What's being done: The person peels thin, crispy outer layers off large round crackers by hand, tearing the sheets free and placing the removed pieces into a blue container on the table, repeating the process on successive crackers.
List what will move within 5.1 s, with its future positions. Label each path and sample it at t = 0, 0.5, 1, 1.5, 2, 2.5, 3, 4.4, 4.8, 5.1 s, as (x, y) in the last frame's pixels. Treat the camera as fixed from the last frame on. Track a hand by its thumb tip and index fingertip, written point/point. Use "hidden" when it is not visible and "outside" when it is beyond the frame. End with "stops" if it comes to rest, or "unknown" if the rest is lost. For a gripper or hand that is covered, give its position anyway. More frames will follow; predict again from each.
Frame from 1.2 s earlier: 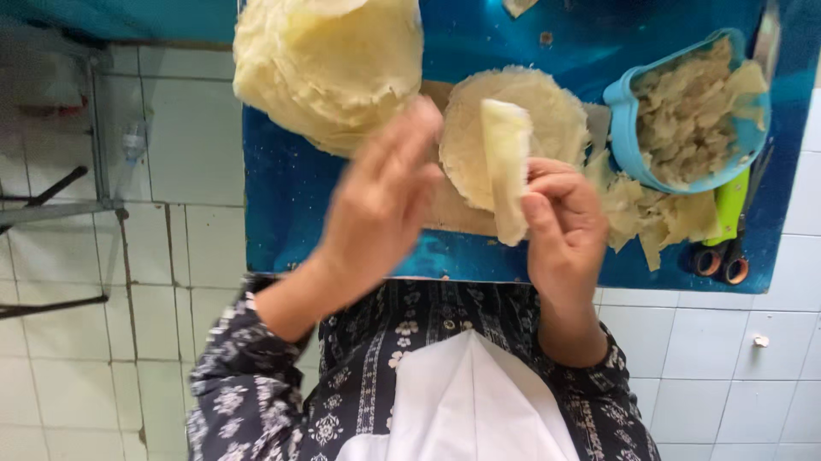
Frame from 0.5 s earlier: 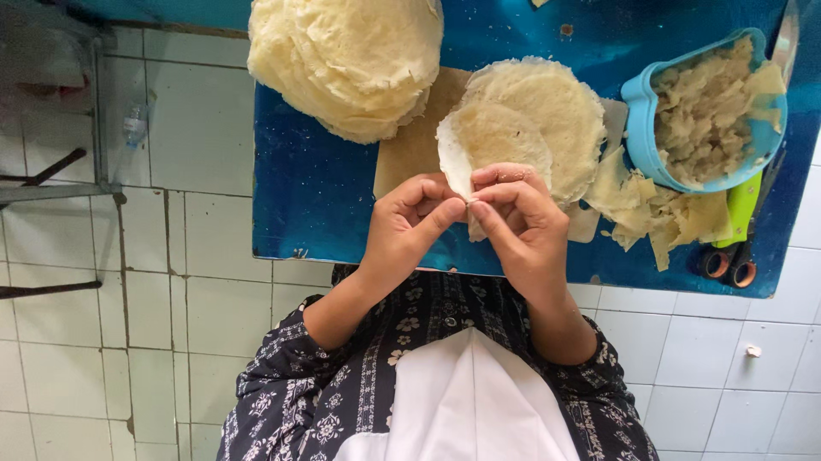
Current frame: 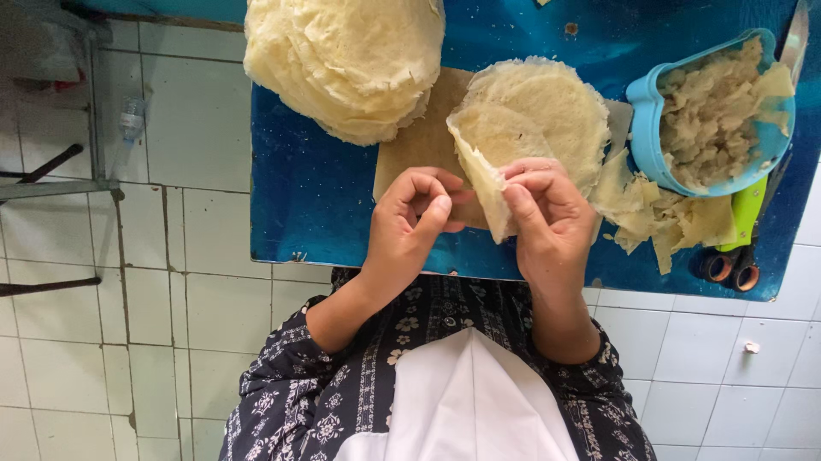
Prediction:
thin round pale pastry sheet: (494, 160) (493, 163) (497, 184) (472, 192) (459, 191) (465, 187) (468, 197) (465, 255) (522, 195) (528, 186)
thin yellowish pastry sheet: hidden hidden hidden hidden hidden hidden hidden (396, 228) (394, 193) (380, 179)
left hand: (453, 203)/(455, 201) (459, 207)/(463, 197) (442, 203)/(449, 199) (428, 210)/(432, 174) (435, 202)/(432, 171) (462, 240)/(464, 217) (449, 231)/(446, 234) (348, 207)/(350, 194) (311, 187)/(314, 179) (296, 176)/(296, 162)
right hand: (503, 192)/(499, 191) (506, 191)/(499, 192) (510, 183)/(505, 176) (521, 194)/(517, 180) (467, 218)/(484, 167) (494, 206)/(502, 164) (511, 225)/(494, 201) (494, 280)/(500, 260) (576, 208)/(580, 198) (590, 193)/(591, 180)

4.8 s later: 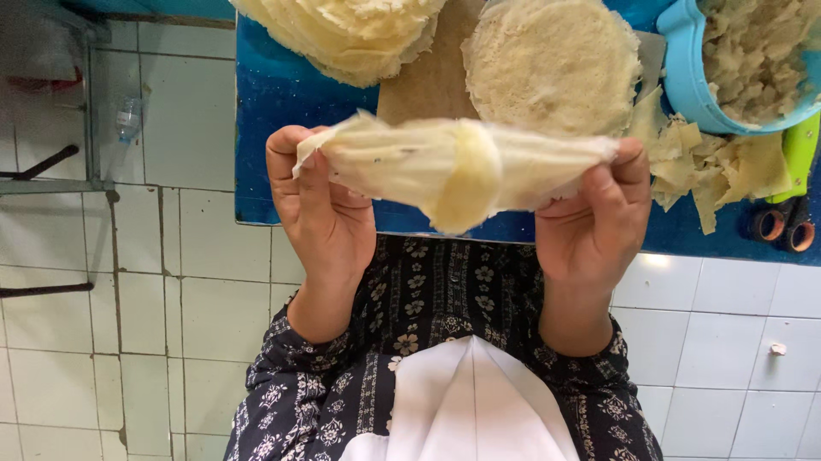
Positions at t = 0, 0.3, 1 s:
thin round pale pastry sheet: (539, 164) (544, 156) (698, 176)
thin yellowish pastry sheet: (398, 161) (382, 148) (246, 100)
left hand: (305, 153)/(309, 146) (288, 142)/(290, 129) (213, 81)/(212, 68)
right hand: (600, 174)/(605, 162) (615, 158)/(616, 144) (771, 182)/(764, 136)

